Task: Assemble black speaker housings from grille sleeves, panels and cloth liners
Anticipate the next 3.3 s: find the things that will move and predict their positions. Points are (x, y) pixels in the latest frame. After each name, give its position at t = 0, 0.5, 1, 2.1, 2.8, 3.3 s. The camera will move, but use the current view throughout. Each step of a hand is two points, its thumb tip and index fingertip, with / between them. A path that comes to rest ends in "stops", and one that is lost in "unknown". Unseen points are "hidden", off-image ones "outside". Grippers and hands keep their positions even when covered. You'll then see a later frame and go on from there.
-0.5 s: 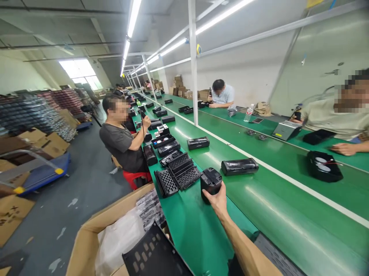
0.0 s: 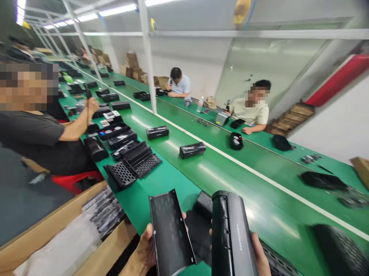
black speaker housing: (232, 236) outside outside outside outside outside
black grille panel with cloth liner: (171, 232) outside outside hidden hidden hidden
left hand: (148, 229)/(178, 214) outside outside outside (268, 273)/(275, 214) (260, 260)/(277, 268)
right hand: (257, 227)/(224, 227) outside outside/(310, 265) outside/(315, 261) unknown

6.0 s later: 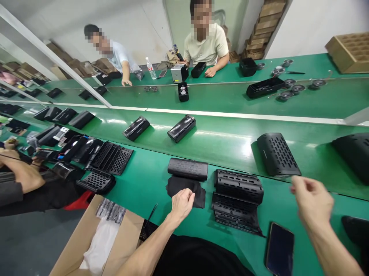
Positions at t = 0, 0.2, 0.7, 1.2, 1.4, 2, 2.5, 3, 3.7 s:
curved black grille panel: (235, 213) (235, 213) (233, 211) (231, 207) (228, 206) (229, 213) (231, 213) (229, 212) (226, 208)
black cloth liner: (186, 191) (187, 191) (232, 210) (232, 216) (228, 214) (230, 217) (231, 217) (229, 215) (225, 209)
left hand: (193, 194)/(193, 199) (202, 205)/(202, 210) (214, 199)/(212, 192) (213, 196)/(211, 196) (214, 203)/(209, 195) (212, 202)/(206, 203) (210, 203)/(207, 203) (208, 202)/(206, 200) (197, 186)/(199, 193)
right hand: (272, 182)/(274, 182) (216, 205)/(218, 204) (253, 210)/(254, 209) (251, 210)/(254, 215) (252, 213)/(256, 221) (258, 218)/(251, 217) (260, 219)/(252, 215) (257, 219)/(251, 211) (252, 206)/(244, 201)

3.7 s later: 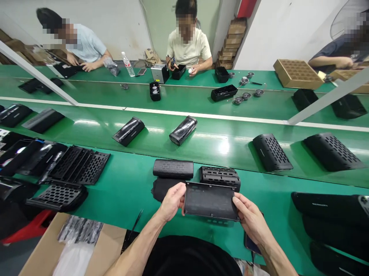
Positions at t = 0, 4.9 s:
curved black grille panel: (211, 202) (176, 190)
black cloth liner: (211, 202) (187, 185)
left hand: (185, 184)/(187, 191) (166, 172)/(190, 165)

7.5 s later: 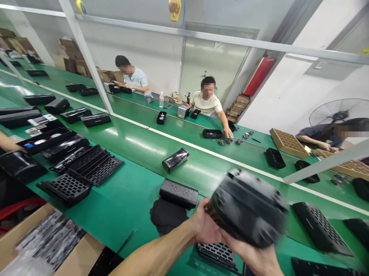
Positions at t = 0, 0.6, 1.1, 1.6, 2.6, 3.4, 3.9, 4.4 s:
black speaker housing: (248, 209) (235, 212) (241, 212) (238, 220) (247, 234) (241, 179) (250, 182) (250, 182)
black cloth liner: (167, 216) (167, 216) (167, 216) (167, 216) (167, 216) (172, 219) (174, 216) (216, 246)
left hand: (209, 196)/(227, 202) (204, 212)/(201, 180) (201, 209)/(201, 182) (202, 210)/(201, 188) (208, 223)/(208, 201) (180, 218)/(178, 222) (185, 225)/(184, 232) (199, 234)/(198, 234)
right hand: (228, 222)/(253, 189) (249, 236)/(259, 203) (251, 244)/(258, 212) (250, 238)/(252, 217) (265, 260)/(259, 245) (245, 183)/(248, 188) (204, 224)/(205, 221) (233, 250)/(233, 252)

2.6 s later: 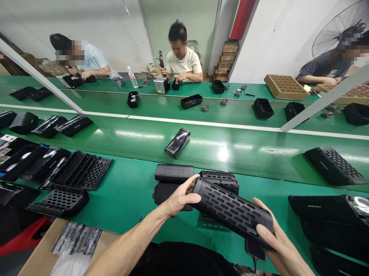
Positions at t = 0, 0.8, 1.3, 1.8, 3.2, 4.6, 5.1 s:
black speaker housing: (232, 209) (234, 144) (254, 147) stops
curved black grille panel: (214, 221) (214, 221) (214, 221) (219, 208) (216, 209) (210, 193) (171, 168)
black cloth liner: (167, 195) (174, 197) (174, 195) (219, 207) (216, 210) (210, 195) (175, 171)
left hand: (199, 199)/(200, 176) (181, 195)/(180, 199) (186, 201)/(186, 206) (201, 203)/(200, 203) (196, 196)/(195, 194) (178, 188)/(189, 177) (157, 175)/(170, 164)
right hand: (259, 216)/(255, 200) (239, 144)/(243, 148) (201, 196)/(203, 192) (234, 205)/(235, 207) (236, 203)/(236, 203) (237, 197)/(233, 192) (210, 144)/(211, 148)

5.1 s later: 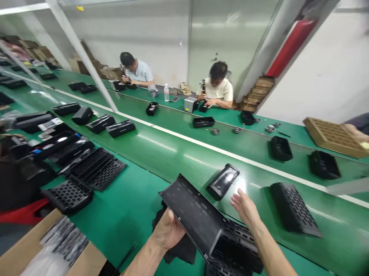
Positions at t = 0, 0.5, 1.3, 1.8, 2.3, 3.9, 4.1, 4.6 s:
black speaker housing: (223, 182) (211, 170) (207, 194) (194, 261) (208, 268) outside outside outside
curved black grille panel: (193, 215) (167, 198) (176, 221) (176, 255) hidden hidden hidden hidden
black cloth liner: (193, 215) (175, 204) (184, 218) hidden hidden hidden hidden hidden
left hand: (171, 213)/(187, 200) (152, 197)/(180, 193) (161, 208)/(197, 202) (178, 244)/(219, 220) (191, 241)/(224, 222) (210, 242)/(224, 212) outside/(216, 203) (209, 271)/(208, 206)
right hand: (237, 188)/(235, 191) (209, 170)/(213, 172) unknown

